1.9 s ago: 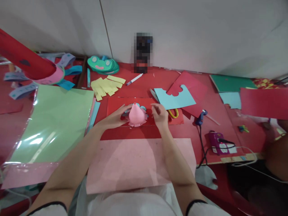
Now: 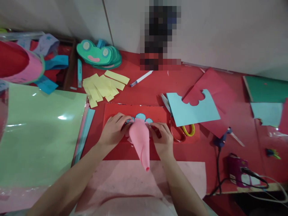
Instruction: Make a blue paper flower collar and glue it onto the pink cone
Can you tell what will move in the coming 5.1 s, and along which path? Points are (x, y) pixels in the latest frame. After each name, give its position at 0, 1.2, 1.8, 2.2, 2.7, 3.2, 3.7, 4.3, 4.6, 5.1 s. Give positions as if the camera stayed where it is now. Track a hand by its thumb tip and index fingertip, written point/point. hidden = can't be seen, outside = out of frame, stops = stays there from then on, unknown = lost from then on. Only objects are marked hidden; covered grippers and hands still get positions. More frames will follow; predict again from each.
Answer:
left hand: (129, 121)/(131, 121) (137, 140)/(140, 125) (138, 139)/(140, 124) (141, 150)/(140, 121) (125, 121)/(127, 118) (129, 122)/(130, 120) (123, 119)/(127, 119) (123, 119)/(126, 118) (122, 119)/(126, 117) (119, 118)/(125, 115)

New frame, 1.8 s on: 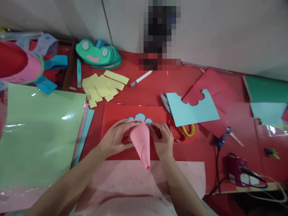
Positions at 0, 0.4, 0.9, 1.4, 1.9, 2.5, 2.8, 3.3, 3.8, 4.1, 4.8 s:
pink paper cone: (141, 140) (141, 138) (141, 139) (142, 140) (142, 140) (142, 140) (142, 140) (142, 140) (142, 140) (142, 139) (159, 145)
blue paper flower collar: (140, 118) (140, 118) (140, 117) (140, 118) (140, 118) (140, 118) (140, 118) (140, 118) (140, 118) (140, 118) (133, 121)
left hand: (138, 140)/(140, 124) (140, 151)/(139, 121) (125, 122)/(127, 118) (128, 122)/(129, 120) (123, 119)/(126, 119) (122, 119)/(126, 118) (122, 119)/(126, 117) (119, 118)/(124, 115) (120, 118)/(124, 115) (123, 119)/(125, 116) (124, 118)/(125, 115)
right hand: (152, 127)/(151, 125) (153, 127)/(151, 126) (153, 127)/(150, 126) (154, 128)/(150, 126) (154, 128)/(150, 126) (153, 128)/(150, 126) (154, 128)/(150, 126) (154, 128)/(150, 126) (153, 128)/(150, 126) (153, 127)/(150, 126) (147, 133)/(151, 121)

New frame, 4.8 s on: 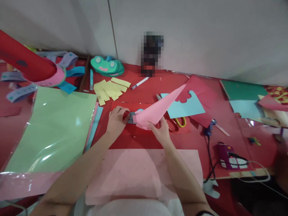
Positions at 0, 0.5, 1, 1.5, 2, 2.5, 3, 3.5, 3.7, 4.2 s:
pink paper cone: (155, 112) (143, 86) (147, 89) stops
blue paper flower collar: (135, 116) (140, 118) (140, 117) (141, 118) (139, 119) (142, 119) (142, 118) stops
white marker pen: (140, 83) (140, 83) (140, 83) (140, 83) (138, 83) (136, 83) (169, 121) (154, 121) stops
left hand: (127, 114)/(128, 112) (134, 118)/(130, 112) (134, 117)/(132, 109) (134, 119)/(135, 116) (134, 120)/(135, 117) (133, 123)/(135, 117) (135, 123)/(136, 117) (132, 121)/(136, 118) stops
right hand: (147, 122)/(150, 113) (142, 95)/(151, 85) (166, 116)/(164, 110) (151, 110)/(146, 107) unknown

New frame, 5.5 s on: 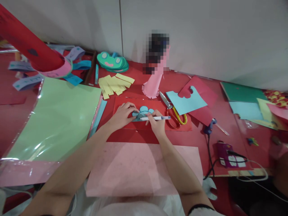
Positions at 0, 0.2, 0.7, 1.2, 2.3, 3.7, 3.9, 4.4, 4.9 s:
white marker pen: (155, 118) (155, 118) (155, 119) (156, 119) (158, 118) (157, 119) (157, 118) (162, 119) (161, 118)
left hand: (136, 116)/(138, 113) (136, 116)/(138, 113) (136, 116)/(138, 113) (136, 116)/(138, 113) (136, 116)/(139, 113) (138, 122)/(142, 112) (138, 122)/(142, 113) (138, 122)/(142, 113) (138, 121)/(144, 113)
right hand: (147, 112)/(151, 120) (147, 112)/(151, 120) (148, 112)/(151, 119) (148, 112)/(151, 119) (151, 111)/(154, 119) (151, 112)/(154, 120) (151, 112)/(154, 119) (156, 111)/(158, 119) (154, 111)/(158, 118)

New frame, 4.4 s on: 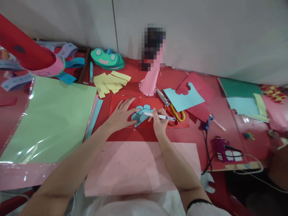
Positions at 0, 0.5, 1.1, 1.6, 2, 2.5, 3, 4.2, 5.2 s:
right hand: (153, 108)/(156, 117) (152, 108)/(156, 116) (148, 109)/(151, 116) (148, 109)/(151, 116) (150, 108)/(153, 116) (148, 109)/(151, 115) (148, 109)/(151, 116) (151, 106)/(154, 115) (152, 107)/(154, 115)

